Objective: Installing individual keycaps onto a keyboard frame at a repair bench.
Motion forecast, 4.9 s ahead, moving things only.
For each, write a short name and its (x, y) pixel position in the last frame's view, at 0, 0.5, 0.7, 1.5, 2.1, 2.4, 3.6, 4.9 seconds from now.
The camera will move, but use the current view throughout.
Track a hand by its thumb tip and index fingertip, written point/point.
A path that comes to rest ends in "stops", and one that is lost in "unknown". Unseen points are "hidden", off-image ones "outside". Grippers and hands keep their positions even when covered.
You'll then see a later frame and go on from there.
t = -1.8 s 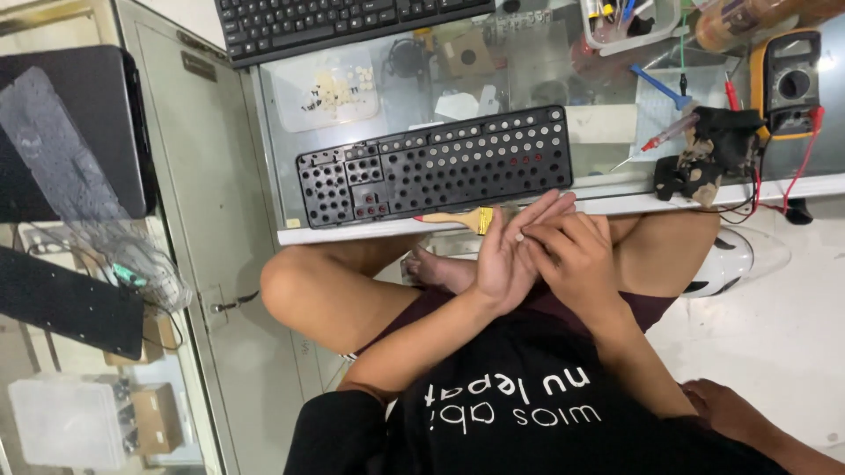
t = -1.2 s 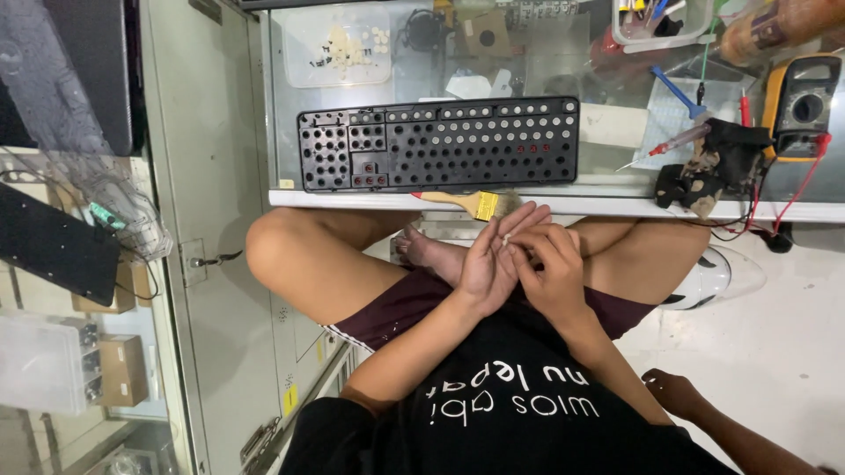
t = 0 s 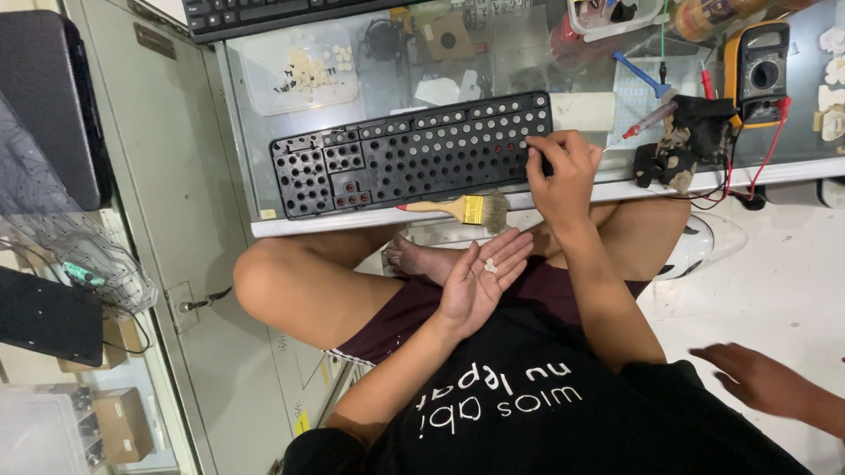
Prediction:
small handful of white rubber domes: (490, 265) (454, 254) (458, 244) (475, 201) (486, 248) (477, 243) (452, 208) (449, 215)
white rubber dome: hidden hidden hidden (481, 196) (534, 137) (525, 136) stops
left hand: (472, 242)/(516, 230) (429, 231)/(474, 207) (426, 218)/(476, 201) (442, 171)/(502, 166) (477, 216)/(519, 223) (465, 212)/(514, 218) (418, 181)/(481, 168) (419, 187)/(474, 175)
right hand: (534, 145)/(528, 143) (455, 257)/(455, 247) (453, 251)/(453, 243) (482, 190)/(486, 187) (536, 133)/(538, 133) (540, 132)/(535, 131) (478, 212)/(475, 200) (524, 159)/(520, 156)

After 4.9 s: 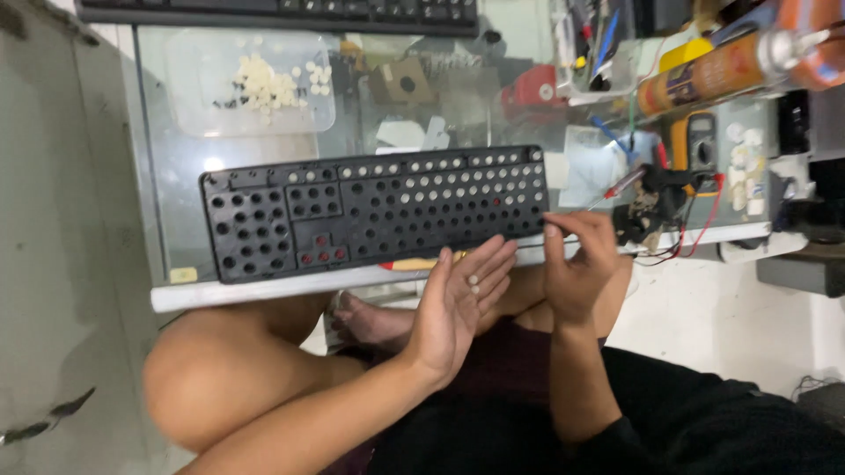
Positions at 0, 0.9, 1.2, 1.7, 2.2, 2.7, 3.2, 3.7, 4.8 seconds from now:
small handful of white rubber domes: (474, 284) (479, 306) (478, 315) (474, 299) hidden hidden hidden hidden hidden
left hand: (441, 250)/(497, 234) (457, 264)/(509, 259) (463, 275)/(511, 271) (448, 257)/(503, 245) (444, 255)/(476, 235) (463, 271)/(492, 253) (473, 285)/(501, 264) (439, 262)/(485, 229) (358, 302)/(357, 243)
right hand: (551, 219)/(547, 215) (515, 205)/(518, 206) (495, 199)/(499, 193) (528, 215)/(523, 209) (467, 284)/(464, 275) (487, 195)/(494, 196) (490, 202)/(488, 199) (475, 156)/(476, 147) (264, 102)/(249, 80)

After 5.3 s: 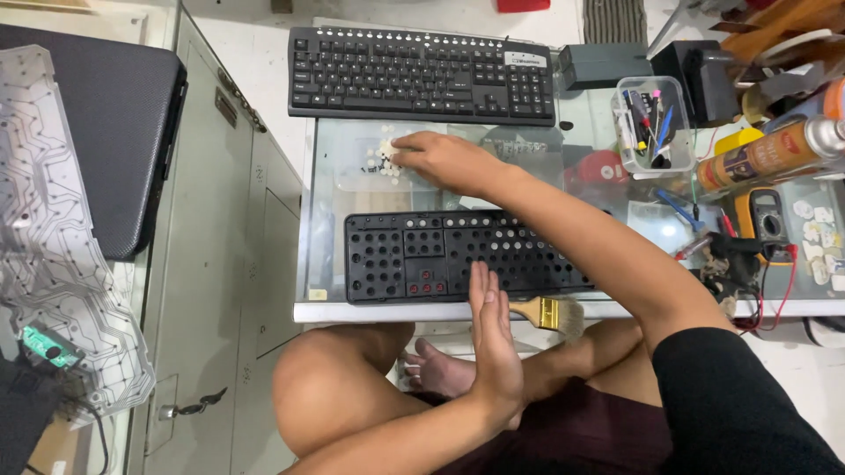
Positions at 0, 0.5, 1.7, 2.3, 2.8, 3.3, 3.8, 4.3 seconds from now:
left hand: (487, 298)/(477, 263) (483, 289)/(475, 254) (476, 275)/(471, 239) (448, 258)/(462, 223) (473, 188)/(519, 178) (522, 227)/(556, 226) (509, 218)/(549, 210) (513, 219)/(552, 212)
right hand: (417, 163)/(401, 160) (422, 162)/(407, 156) (418, 148)/(408, 149) (426, 132)/(425, 130) (517, 240)/(501, 227) (549, 257)/(527, 247) (642, 252)/(647, 247) (632, 258)/(627, 250)

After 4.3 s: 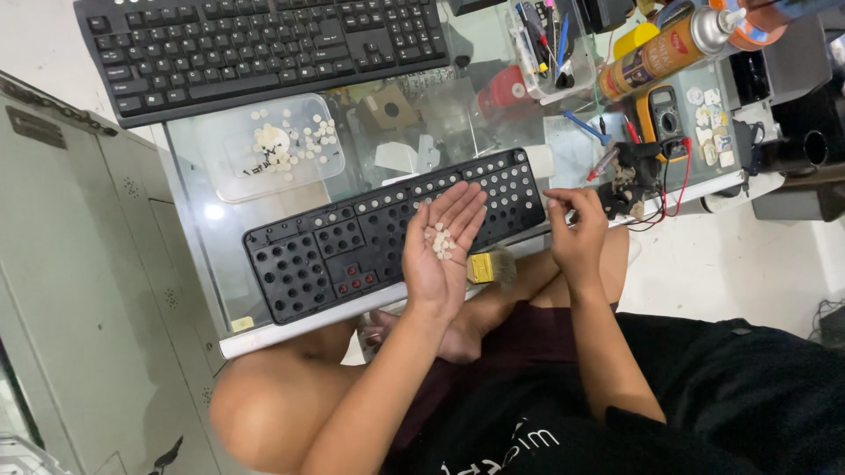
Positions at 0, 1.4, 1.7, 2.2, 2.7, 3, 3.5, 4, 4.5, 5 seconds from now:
larger handful of white rubber domes: (441, 241) (435, 251) (447, 249) (449, 251) (447, 249) (446, 249) (450, 249) (464, 259) (448, 254) (452, 251)
left hand: (423, 203)/(461, 183) (416, 217)/(451, 201) (405, 212)/(453, 176) (421, 216)/(458, 180) (420, 215)/(454, 183) (418, 216)/(455, 183) (418, 214)/(457, 180) (443, 223)/(482, 193) (422, 220)/(459, 190) (425, 217)/(462, 186)
right hand: (549, 199)/(543, 193) (481, 398)/(467, 419) (501, 257)/(495, 243) (463, 257)/(465, 248) (544, 214)/(544, 213) (545, 213)/(543, 209) (554, 217)/(551, 211) (484, 268)/(477, 262) (537, 225)/(542, 220) (535, 220)/(533, 214)

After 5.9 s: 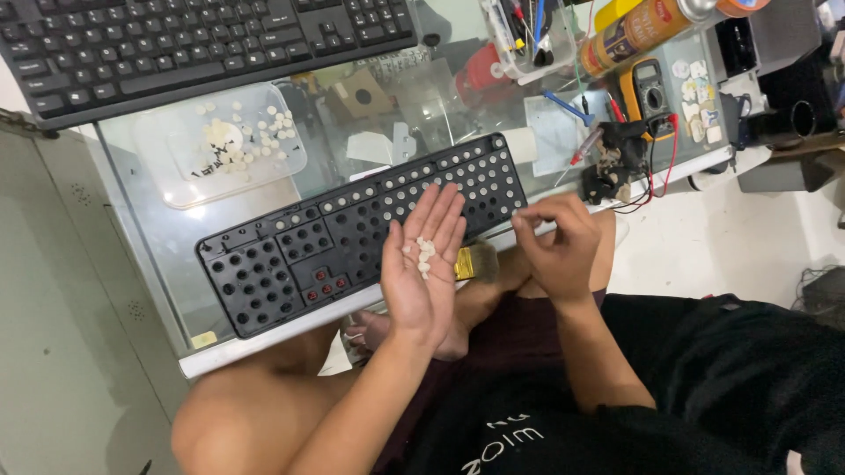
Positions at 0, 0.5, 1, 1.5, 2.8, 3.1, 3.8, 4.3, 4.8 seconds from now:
larger handful of white rubber domes: (424, 255) (426, 256) (438, 258) (417, 250) (447, 271) (445, 269) (404, 249) (346, 312) (366, 312)
left hand: (392, 222)/(434, 186) (393, 222)/(433, 185) (412, 225)/(453, 191) (383, 219)/(426, 181) (430, 227)/(462, 196) (433, 233)/(463, 205) (373, 218)/(411, 181) (292, 276)/(345, 215) (316, 275)/(368, 215)
right hand: (507, 217)/(512, 213) (501, 204)/(500, 201) (461, 262)/(455, 255) (506, 210)/(506, 205) (463, 268)/(460, 260) (461, 271)/(459, 266) (436, 172)/(433, 169) (145, 132)/(147, 133) (143, 147)/(143, 143)

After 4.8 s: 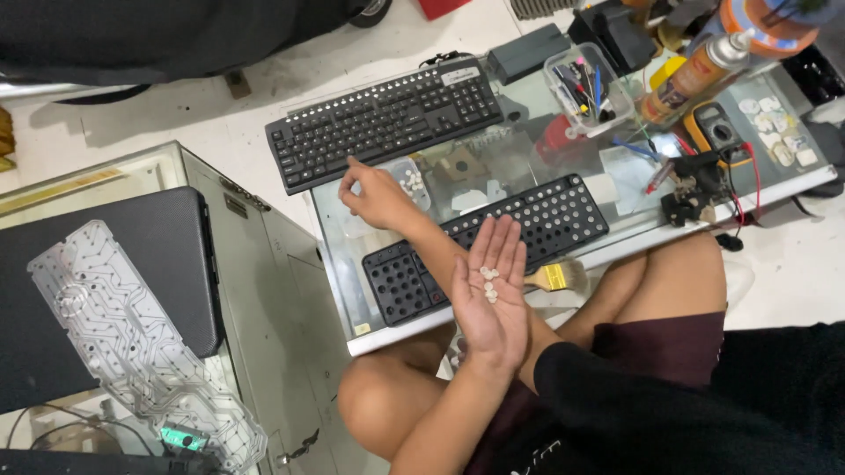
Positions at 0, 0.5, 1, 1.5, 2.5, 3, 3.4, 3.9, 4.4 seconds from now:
larger handful of white rubber domes: (490, 282) (449, 266) (486, 261) (508, 266) (550, 279) (526, 292) stops
left hand: (458, 254)/(490, 218) (416, 245)/(437, 209) (458, 238)/(481, 209) (482, 241)/(507, 215) (517, 266)/(533, 230) (494, 284)/(512, 248) (484, 284)/(501, 248) (486, 286)/(505, 250) (489, 284)/(508, 246)
right hand: (351, 192)/(350, 191) (582, 215)/(585, 213) (577, 231)/(579, 233) (588, 248)/(585, 239) (564, 286)/(557, 278) (538, 306)/(534, 299) (565, 239)/(567, 235) (572, 242)/(571, 240) (542, 311)/(536, 301)

